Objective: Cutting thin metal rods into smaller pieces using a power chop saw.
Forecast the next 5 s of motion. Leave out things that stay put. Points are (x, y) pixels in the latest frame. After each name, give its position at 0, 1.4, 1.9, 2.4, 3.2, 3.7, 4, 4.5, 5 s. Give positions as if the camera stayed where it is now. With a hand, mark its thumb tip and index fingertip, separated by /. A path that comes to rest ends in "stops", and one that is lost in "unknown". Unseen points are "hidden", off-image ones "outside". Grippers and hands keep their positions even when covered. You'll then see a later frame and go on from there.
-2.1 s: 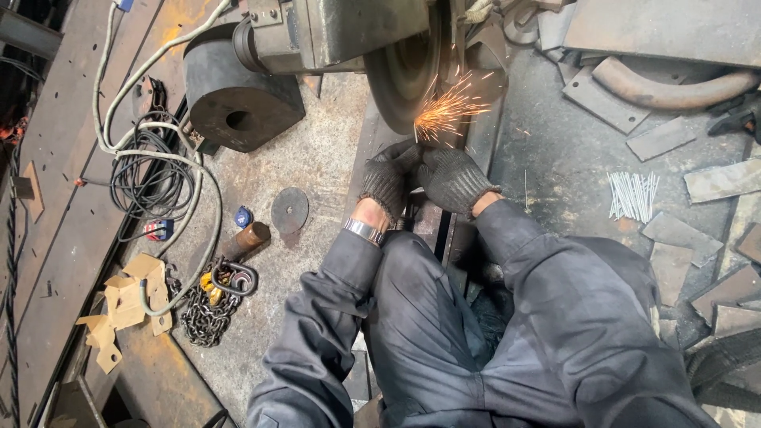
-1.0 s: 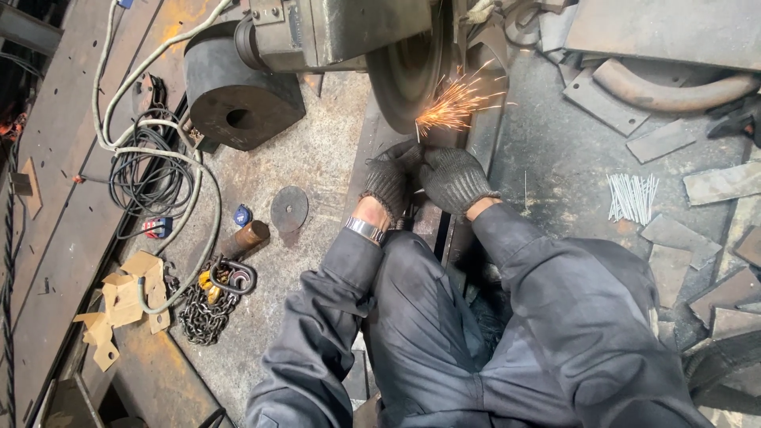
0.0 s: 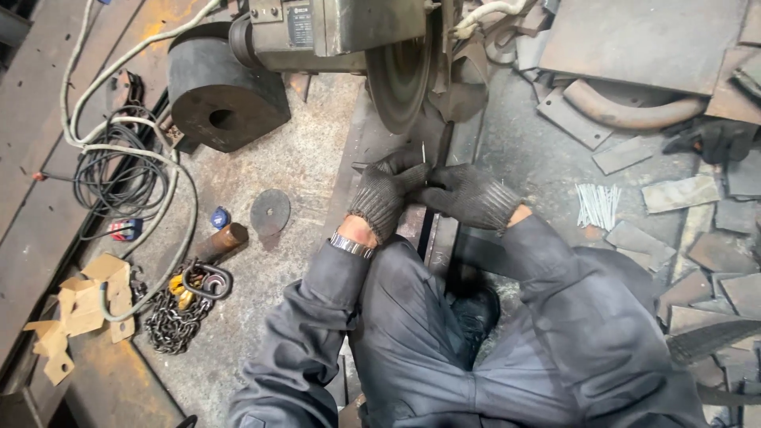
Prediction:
thin metal rod: (423, 155) (429, 146) (427, 137) (425, 133) (419, 140) (415, 143) (416, 139) stops
left hand: (429, 169)/(427, 160) (443, 163)/(438, 156) (439, 153)/(440, 151) (436, 146)/(449, 141) (426, 151)/(424, 145) (411, 172)/(410, 160) (424, 156)/(433, 149) (415, 153)/(417, 144) (423, 146)/(420, 141)
right hand: (419, 194)/(430, 199) (440, 171)/(445, 166) (437, 170)/(439, 166) (426, 168)/(432, 173) stops

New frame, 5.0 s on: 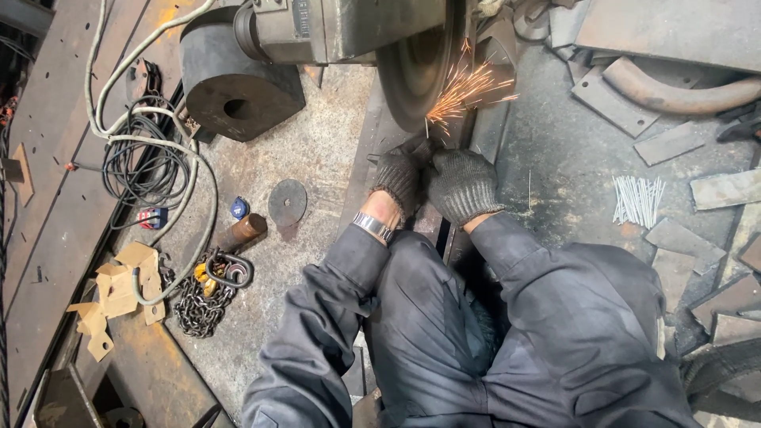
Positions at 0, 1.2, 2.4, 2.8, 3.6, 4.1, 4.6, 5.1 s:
left hand: (432, 141)/(429, 135) (429, 143)/(430, 140) (429, 144)/(426, 138) (430, 144)/(429, 138) (443, 149)/(432, 151) (432, 145)/(430, 142) (427, 143)/(425, 141) (428, 142)/(421, 134)

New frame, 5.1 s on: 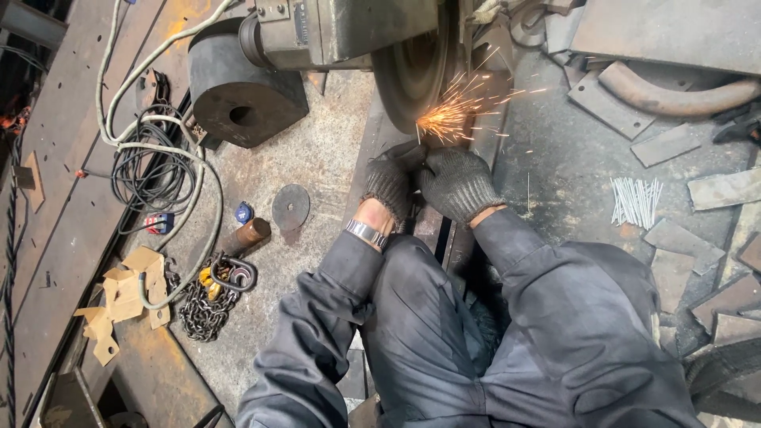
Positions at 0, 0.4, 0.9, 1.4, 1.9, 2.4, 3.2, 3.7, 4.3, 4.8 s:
thin metal rod: (419, 136) (421, 135) (422, 134) (422, 142) (448, 160) (607, 159) (527, 189) stops
thin metal rod: hidden hidden hidden hidden hidden hidden hidden hidden (686, 165) (450, 161)
left hand: (426, 148)/(420, 140) (426, 152)/(422, 145) (434, 147)/(430, 139) (437, 155)/(433, 148) (456, 171)/(454, 162) (469, 226)/(478, 219) (510, 244)/(510, 233) (514, 245)/(507, 237) (505, 219)/(513, 202) (469, 183)/(471, 174)
right hand: (421, 169)/(434, 174) (420, 166)/(434, 173) (425, 157)/(436, 163) (423, 171)/(437, 181) (449, 192)/(473, 205) (605, 180)/(611, 182) (560, 203)/(563, 200) (638, 202)/(633, 199) (688, 186)/(684, 182) (458, 186)/(461, 170)

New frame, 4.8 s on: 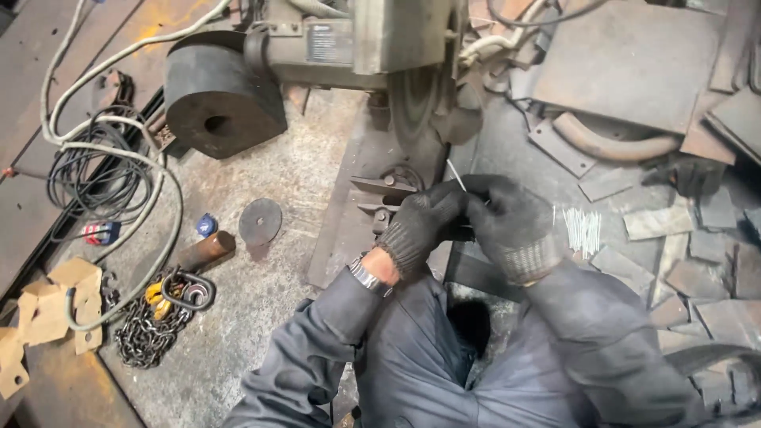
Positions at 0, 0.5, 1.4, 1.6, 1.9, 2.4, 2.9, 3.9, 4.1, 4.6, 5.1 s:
thin metal rod: (457, 176) (426, 173) (416, 154) (416, 156) (416, 157) (414, 157) (415, 155) (414, 157) (411, 157) (412, 155) (417, 153)
left hand: (474, 196)/(473, 189) (415, 164)/(422, 164) (421, 167)/(431, 166) (424, 175)/(424, 162) (428, 171)/(421, 163) (406, 185)/(408, 175) (421, 169)/(413, 160) (417, 168)/(420, 162) (422, 171)/(416, 161) (421, 169)/(416, 164) (419, 168)/(423, 168)
right hand: (463, 198)/(466, 184) (433, 199)/(435, 192) (419, 188)/(420, 192) (420, 189)/(421, 194) (419, 193)/(425, 195) (416, 188)/(419, 186) (421, 192)/(422, 190) (420, 194)/(420, 180) (422, 191)/(423, 179) (411, 183)/(419, 190) (419, 185)/(421, 184)

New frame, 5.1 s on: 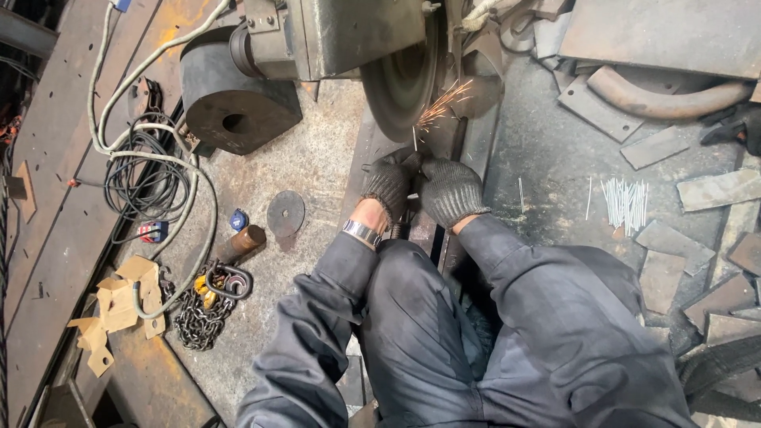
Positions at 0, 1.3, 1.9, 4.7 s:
left hand: (416, 158)/(423, 157) (416, 154)/(418, 150) stops

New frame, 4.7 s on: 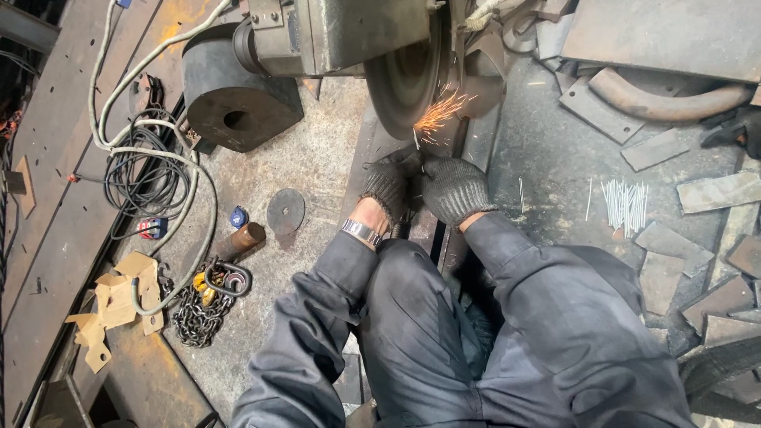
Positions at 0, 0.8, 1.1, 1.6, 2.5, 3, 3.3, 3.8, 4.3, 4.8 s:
thin metal rod: (416, 140) (431, 149) (439, 171) (457, 164) (427, 138) (429, 135) (417, 135) stops
left hand: (404, 160)/(418, 147) (437, 171)/(431, 159) (446, 171)/(448, 161) (436, 158)/(443, 170) (436, 153)/(437, 149) (438, 153)/(442, 149) (426, 144)/(426, 143) (409, 143)/(420, 142) (409, 149)/(423, 147) (422, 145)/(415, 136)
right hand: (419, 173)/(431, 181) (430, 192)/(440, 193) (467, 177)/(480, 146) (493, 157)/(486, 153) (436, 174)/(439, 173) (431, 170)/(434, 175) (422, 167)/(427, 175) (417, 167)/(424, 175) (423, 163)/(427, 170) (421, 167)/(427, 165)

